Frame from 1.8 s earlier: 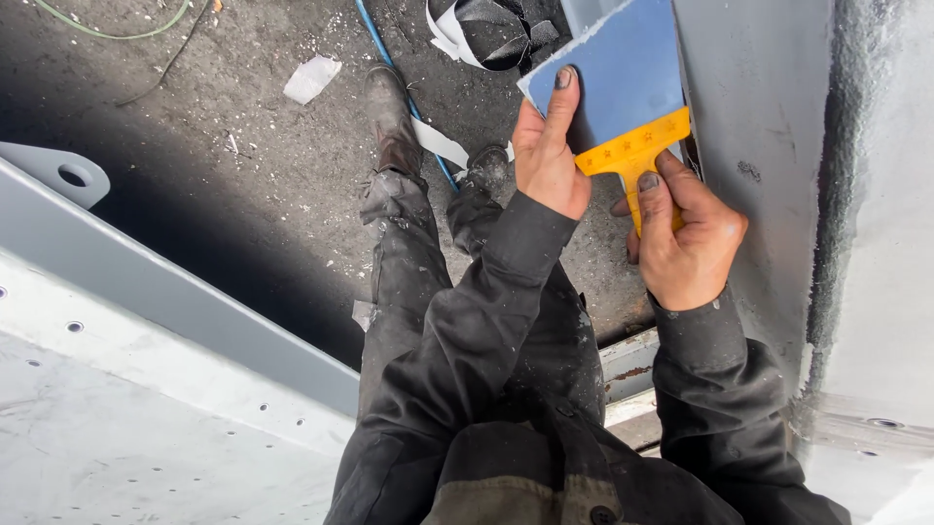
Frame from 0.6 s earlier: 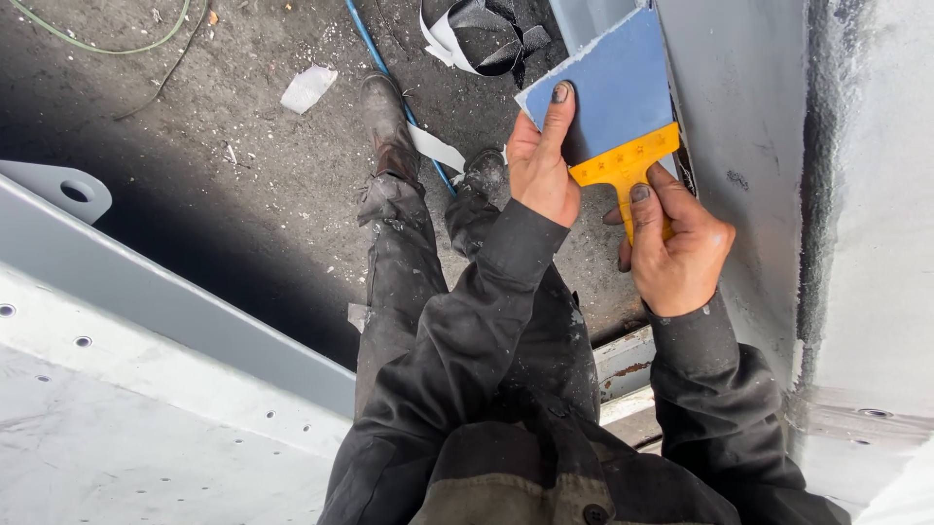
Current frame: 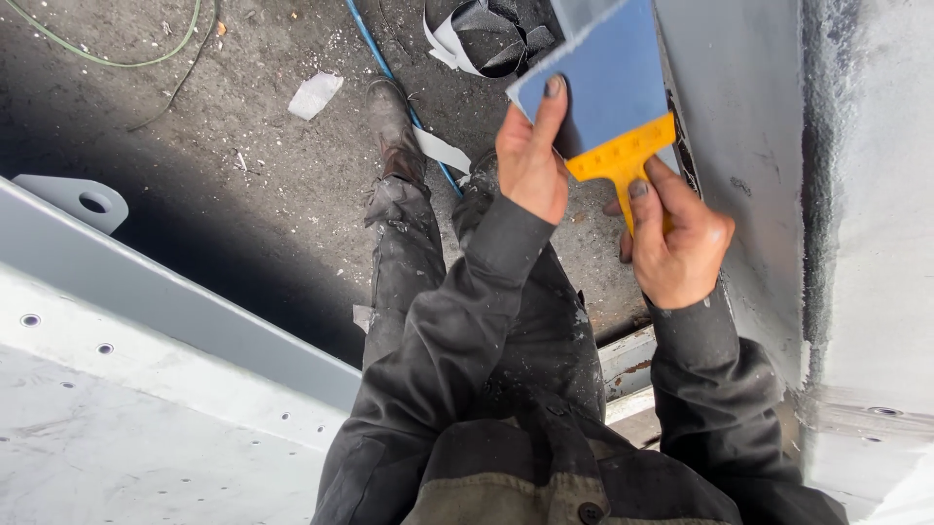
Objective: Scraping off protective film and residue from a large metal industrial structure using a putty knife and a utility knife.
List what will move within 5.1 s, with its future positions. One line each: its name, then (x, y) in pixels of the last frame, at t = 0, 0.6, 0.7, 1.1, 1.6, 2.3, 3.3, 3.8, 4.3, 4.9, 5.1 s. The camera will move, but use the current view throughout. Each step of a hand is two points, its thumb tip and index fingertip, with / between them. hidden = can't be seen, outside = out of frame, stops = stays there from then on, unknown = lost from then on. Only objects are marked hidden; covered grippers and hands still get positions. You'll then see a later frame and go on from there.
putty knife with yellow handle: (610, 120) (612, 130) (614, 140) (608, 120) (565, 30) (587, 91) (603, 36) (522, 65) (585, 72) (593, 83) (591, 80)
left hand: (551, 98)/(561, 86) (560, 108)/(567, 100) (560, 110)/(567, 102) (554, 92)/(560, 84) (496, 5)/outside (529, 58)/(533, 60) (560, 14)/(575, 18) (444, 109)/(466, 109) (548, 74)/(549, 66) (560, 82)/(554, 81) (559, 74)/(553, 74)
right hand: (638, 186)/(638, 157) (640, 202)/(640, 174) (641, 205)/(641, 180) (634, 189)/(635, 162) (596, 104)/(596, 69) (614, 164)/(614, 137) (596, 132)/(615, 103) (565, 131)/(573, 116) (621, 146)/(619, 117) (626, 151)/(629, 119) (626, 146)/(629, 113)

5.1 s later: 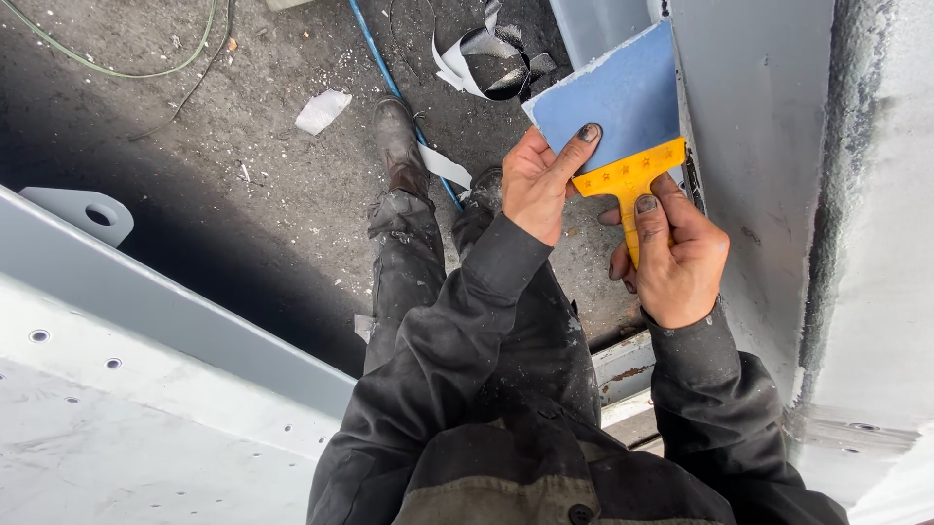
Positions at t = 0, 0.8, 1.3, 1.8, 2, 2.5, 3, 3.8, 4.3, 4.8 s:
putty knife with yellow handle: (620, 139) (622, 125) (624, 124) (622, 136) (622, 133) (616, 108) (614, 119) (570, 23) outside outside
left hand: (590, 130)/(582, 127) (587, 130)/(577, 125) (585, 121)/(576, 120) (587, 134)/(576, 134) (585, 130)/(575, 129) (581, 111)/(574, 114) (578, 120)/(569, 120) (512, 56)/(510, 35) outside outside
right hand: (654, 200)/(655, 169) (661, 193)/(661, 163) (663, 185)/(661, 158) (664, 200)/(662, 174) (663, 194)/(662, 166) (654, 179)/(654, 151) (655, 186)/(654, 160) (610, 104)/(611, 68) (599, 66)/(601, 32) outside

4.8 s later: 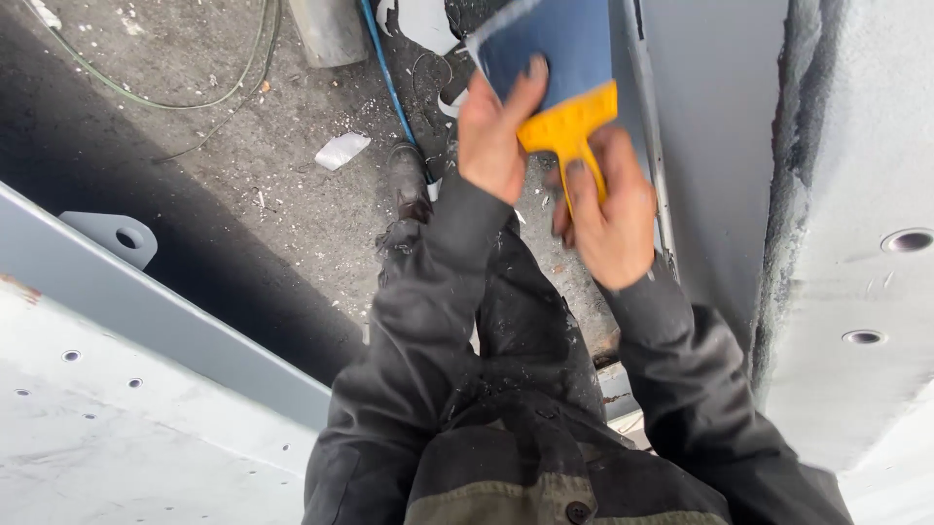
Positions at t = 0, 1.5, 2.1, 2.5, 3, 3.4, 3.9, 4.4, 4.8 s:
putty knife with yellow handle: (558, 90) (598, 141) (581, 167) (595, 149) (592, 133) (592, 131) (592, 136) (591, 140) (581, 113)
left hand: (529, 81)/(528, 65) (581, 124)/(563, 109) (568, 151)/(549, 145) (581, 136)/(561, 127) (568, 126)/(547, 104) (576, 119)/(550, 91) (574, 121)/(535, 97) (576, 117)/(540, 97) (563, 113)/(538, 96)
right hand: (580, 165)/(578, 137) (620, 199)/(614, 168) (611, 220)/(608, 193) (624, 219)/(611, 193) (616, 206)/(607, 169) (614, 201)/(598, 174) (622, 206)/(613, 170) (622, 202)/(614, 165) (609, 192)/(602, 155)

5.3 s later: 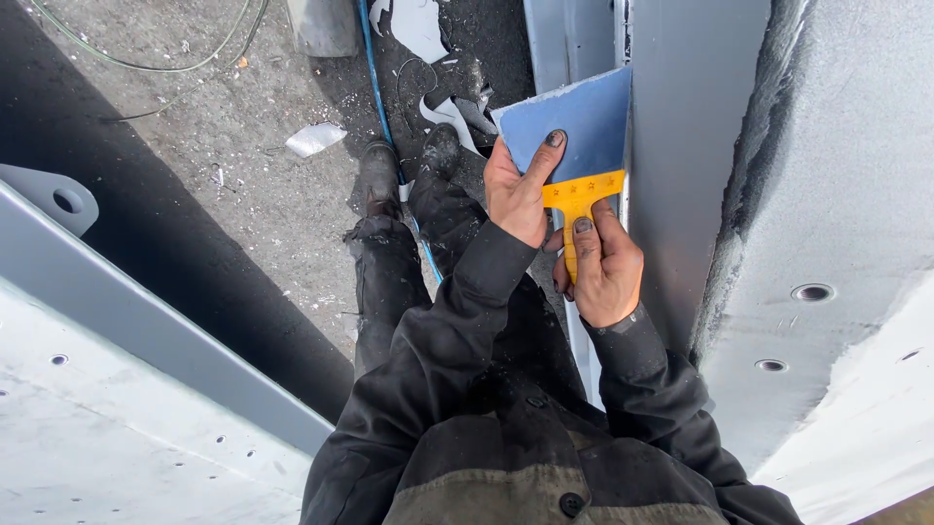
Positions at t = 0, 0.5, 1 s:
putty knife with yellow handle: (576, 162) (574, 119) (563, 73)
left hand: (563, 141)/(544, 126) (548, 96)/(540, 78) (528, 58)/(532, 40)
right hand: (590, 228)/(590, 197) (578, 183)/(568, 156) (573, 150)/(580, 107)

